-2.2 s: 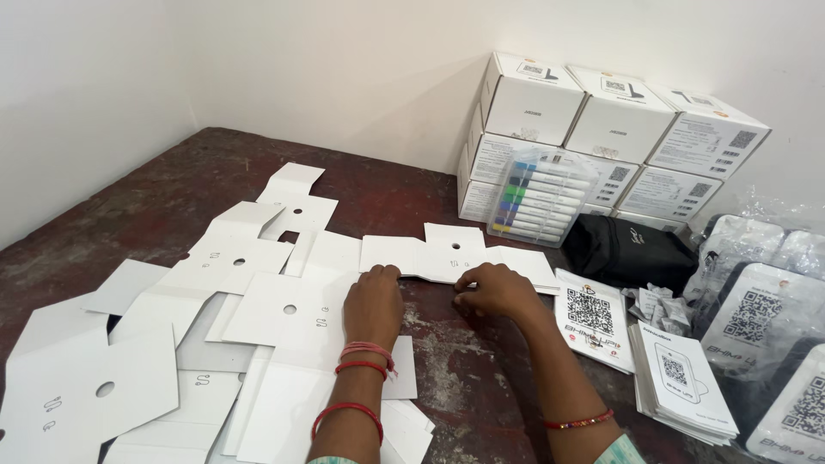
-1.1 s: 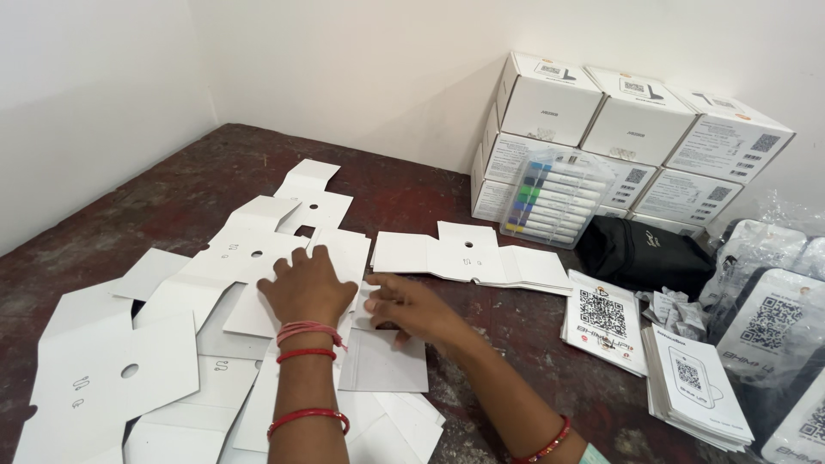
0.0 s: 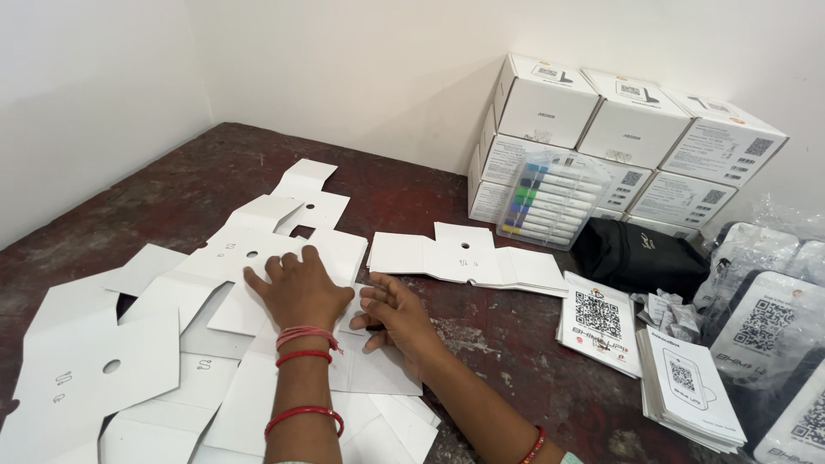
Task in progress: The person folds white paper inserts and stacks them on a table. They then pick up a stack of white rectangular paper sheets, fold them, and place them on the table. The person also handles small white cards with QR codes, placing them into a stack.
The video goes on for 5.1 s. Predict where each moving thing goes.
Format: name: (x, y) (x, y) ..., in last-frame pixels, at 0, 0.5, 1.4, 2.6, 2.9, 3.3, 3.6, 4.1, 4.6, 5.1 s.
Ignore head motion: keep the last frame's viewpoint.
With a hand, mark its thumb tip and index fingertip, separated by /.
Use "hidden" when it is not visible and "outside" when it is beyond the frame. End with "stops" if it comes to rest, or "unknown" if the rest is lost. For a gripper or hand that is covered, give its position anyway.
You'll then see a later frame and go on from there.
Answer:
white die-cut paper insert: (307, 312) (362, 266) (475, 253) (466, 255) (463, 255) (461, 255) (459, 256) (459, 258) (465, 261) (465, 261)
left hand: (342, 299)/(311, 265) (426, 267)/(401, 202) (401, 283)/(386, 275) (408, 297)/(388, 273) (404, 299)/(387, 275) (403, 295)/(386, 268) (405, 291)/(388, 271) (402, 278)/(385, 258) (352, 298)/(329, 256) (350, 297)/(314, 242)
right hand: (363, 298)/(371, 277) (429, 241)/(434, 254) (508, 259)/(509, 260) (495, 251)/(501, 236) (473, 277)/(468, 270) (466, 282)/(466, 252) (479, 287)/(463, 239) (481, 289)/(459, 245) (430, 292)/(419, 243) (364, 320)/(368, 304)

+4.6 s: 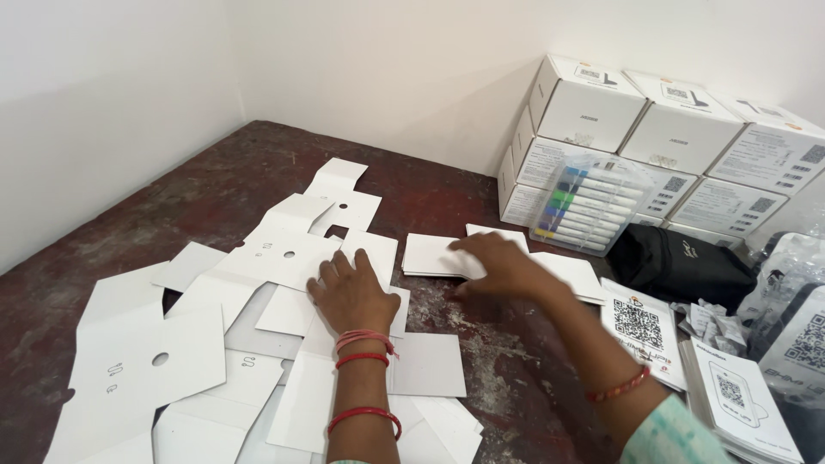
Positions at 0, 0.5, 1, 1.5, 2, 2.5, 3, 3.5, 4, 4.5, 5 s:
white die-cut paper insert: (346, 313) (339, 318) (338, 297) (461, 246) (501, 253) (501, 261) (501, 264) (498, 265) (500, 264) (505, 271) (505, 271)
white die-cut paper insert: hidden hidden hidden (335, 315) (335, 315) (335, 315) (335, 315) (335, 316) (328, 316) (339, 305) (457, 247)
left hand: (383, 302)/(360, 259) (380, 301)/(346, 244) (380, 280)/(336, 242) (482, 280)/(465, 208) (457, 311)/(442, 268) (458, 312)/(438, 271) (451, 304)/(428, 268) (410, 307)/(382, 270) (359, 305)/(348, 280) (393, 282)/(345, 244) (475, 275)/(450, 216)
right hand: (461, 298)/(450, 247) (396, 325)/(399, 309) (401, 297)/(403, 284) (533, 222)/(534, 229) (562, 254)/(561, 252) (584, 246)/(638, 247) (603, 247)/(649, 241) (548, 243)/(560, 225) (498, 252)/(505, 235) (457, 266)/(460, 252) (519, 237)/(516, 244)

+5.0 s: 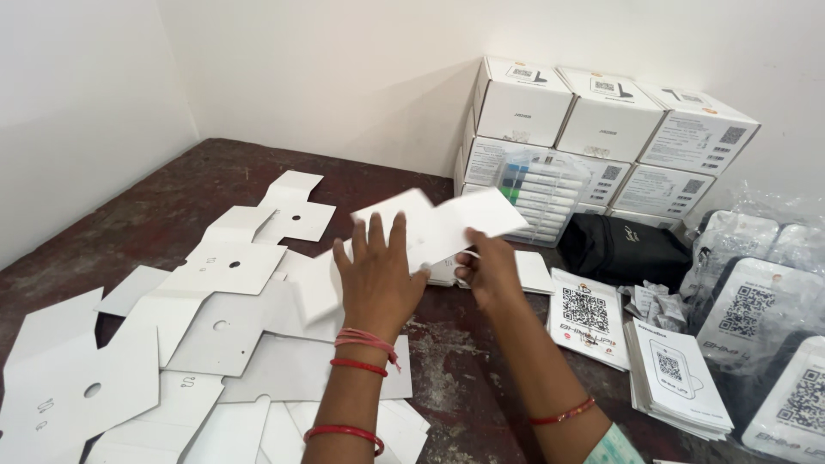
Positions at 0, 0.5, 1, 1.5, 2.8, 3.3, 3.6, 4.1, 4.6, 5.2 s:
white die-cut paper insert: (406, 245) (444, 246) (453, 254) (453, 255) stops
white die-cut paper insert: (209, 264) (209, 264) (209, 264) (209, 264) (209, 264) (209, 264) (209, 264) (206, 260) (225, 271) (333, 201)
left hand: (424, 272)/(396, 215) (416, 309)/(394, 265) (415, 307)/(394, 262) (407, 300)/(380, 254) (398, 280)/(365, 259) (398, 283)/(366, 255) (337, 275)/(299, 245) (293, 277)/(264, 248) (297, 280)/(265, 264) (342, 190)/(328, 208)
right hand: (470, 232)/(468, 238) (491, 252)/(497, 254) (525, 257)/(538, 250) (533, 239)/(559, 228) (467, 291)/(477, 266) (467, 289)/(476, 269) (437, 273)/(446, 253) (363, 330)/(366, 306) (364, 328)/(365, 307) (381, 294)/(386, 239)

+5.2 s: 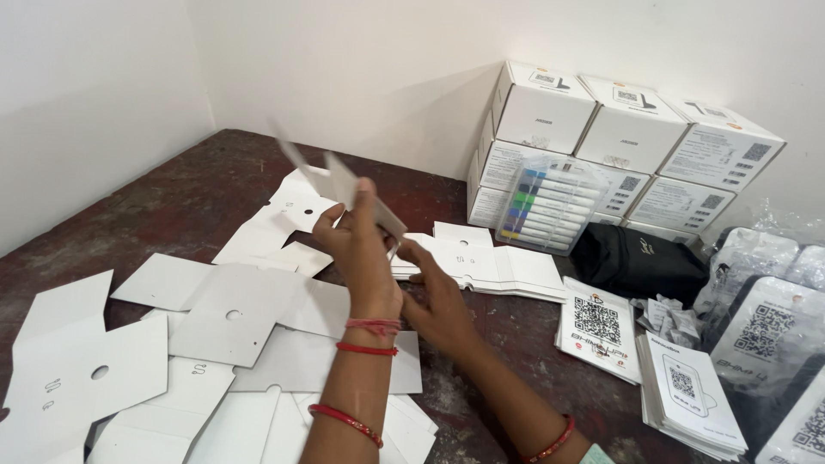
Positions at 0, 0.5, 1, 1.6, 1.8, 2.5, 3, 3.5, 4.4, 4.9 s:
white die-cut paper insert: (355, 200) (435, 229) (465, 253) (463, 262) (462, 261) (460, 263) (459, 265) (459, 265) (459, 265) hidden
white die-cut paper insert: (241, 294) (241, 294) (241, 294) (241, 294) (241, 294) (241, 294) (241, 294) (246, 291) (258, 287) (334, 253)
left hand: (363, 189)/(346, 207) (385, 196)/(396, 199) (437, 298)/(429, 271) (448, 305)/(433, 286) (449, 303)/(433, 281) (467, 317)/(455, 287) (473, 299)/(451, 278) (334, 281)/(304, 242) (295, 335)/(288, 268) (357, 283)/(330, 207)
right hand: (394, 294)/(402, 240) (476, 236)/(462, 239) (508, 265)/(497, 268) (569, 240)/(610, 231) (517, 232)/(522, 220) (482, 255)/(492, 248) (479, 249)/(487, 241) (327, 359)/(339, 308) (372, 314)/(371, 305) (458, 229)/(452, 233)

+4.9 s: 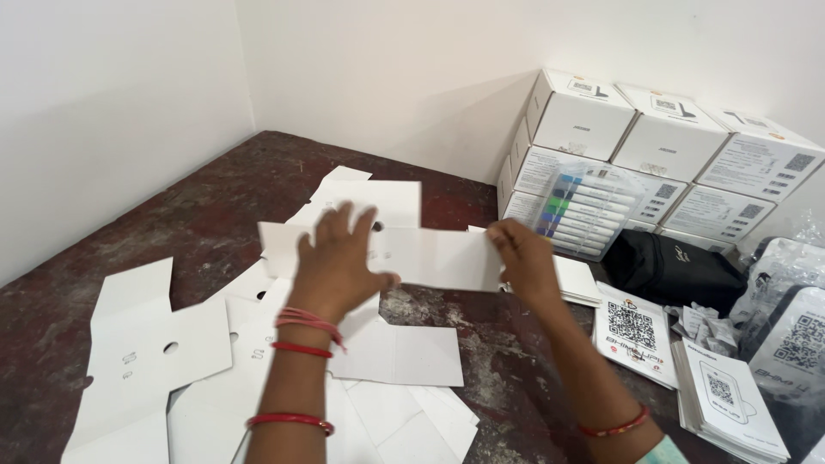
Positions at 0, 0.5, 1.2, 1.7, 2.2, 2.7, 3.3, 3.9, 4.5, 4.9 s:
white die-cut paper insert: (376, 253) (500, 253) (508, 263) (504, 261) (498, 261) (498, 260) (507, 252) stops
white die-cut paper insert: (263, 348) (263, 348) (263, 348) (263, 348) (265, 338) (288, 329) (442, 249) (453, 256) (437, 266) (414, 263)
clear pack of colored markers: (583, 211) (583, 211) (583, 211) (583, 211) (583, 211) (583, 211) (583, 211) (555, 259) (584, 228) (591, 211)
left hand: (395, 282)/(369, 208) (449, 300)/(428, 257) (445, 302)/(425, 265) (408, 273)/(384, 228) (339, 334)/(315, 273) (353, 324)/(324, 275) (476, 235)/(426, 176) (375, 187)/(403, 182) (358, 195)/(376, 195) (332, 209)/(367, 210)
right hand: (493, 232)/(486, 235) (607, 248)/(604, 240) (519, 309)/(515, 265) (544, 287)/(516, 272) (530, 294)/(517, 280) (508, 285)/(507, 266) (448, 301)/(453, 254) (549, 309)/(546, 249) (611, 220)/(622, 206) (571, 212)/(571, 195)

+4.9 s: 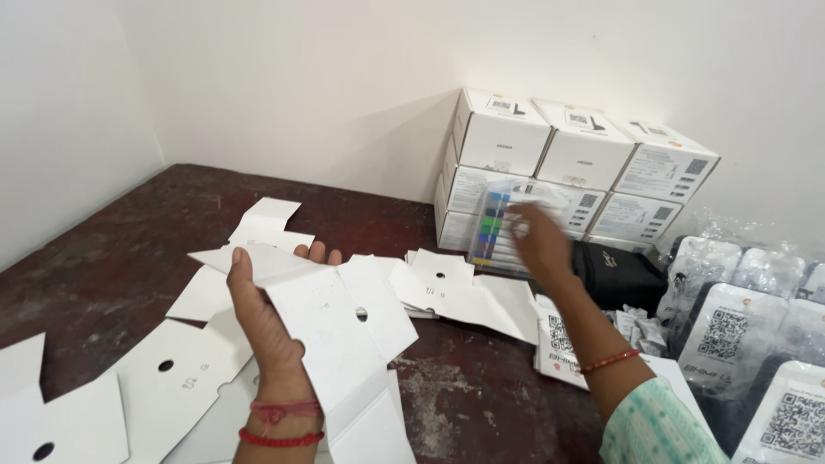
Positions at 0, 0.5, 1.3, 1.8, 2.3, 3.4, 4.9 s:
white die-cut paper insert: (326, 313) (324, 307) (340, 305) (408, 247) (365, 275) (441, 289) (429, 304)
white die-cut paper insert: (12, 446) (12, 446) (12, 446) (12, 446) (12, 446) (12, 446) (294, 315)
left hand: (238, 255)/(288, 248) (235, 248)/(285, 239) (255, 247)/(310, 227) (389, 268)/(390, 287) (383, 307)/(392, 268) (303, 279)/(255, 235) (253, 283)/(210, 269)
right hand: (506, 229)/(505, 212) (485, 328)/(443, 280) (410, 297)/(397, 293) (480, 209)/(472, 193) (440, 318)/(422, 268) (496, 302)/(481, 291) (342, 420)/(372, 323)

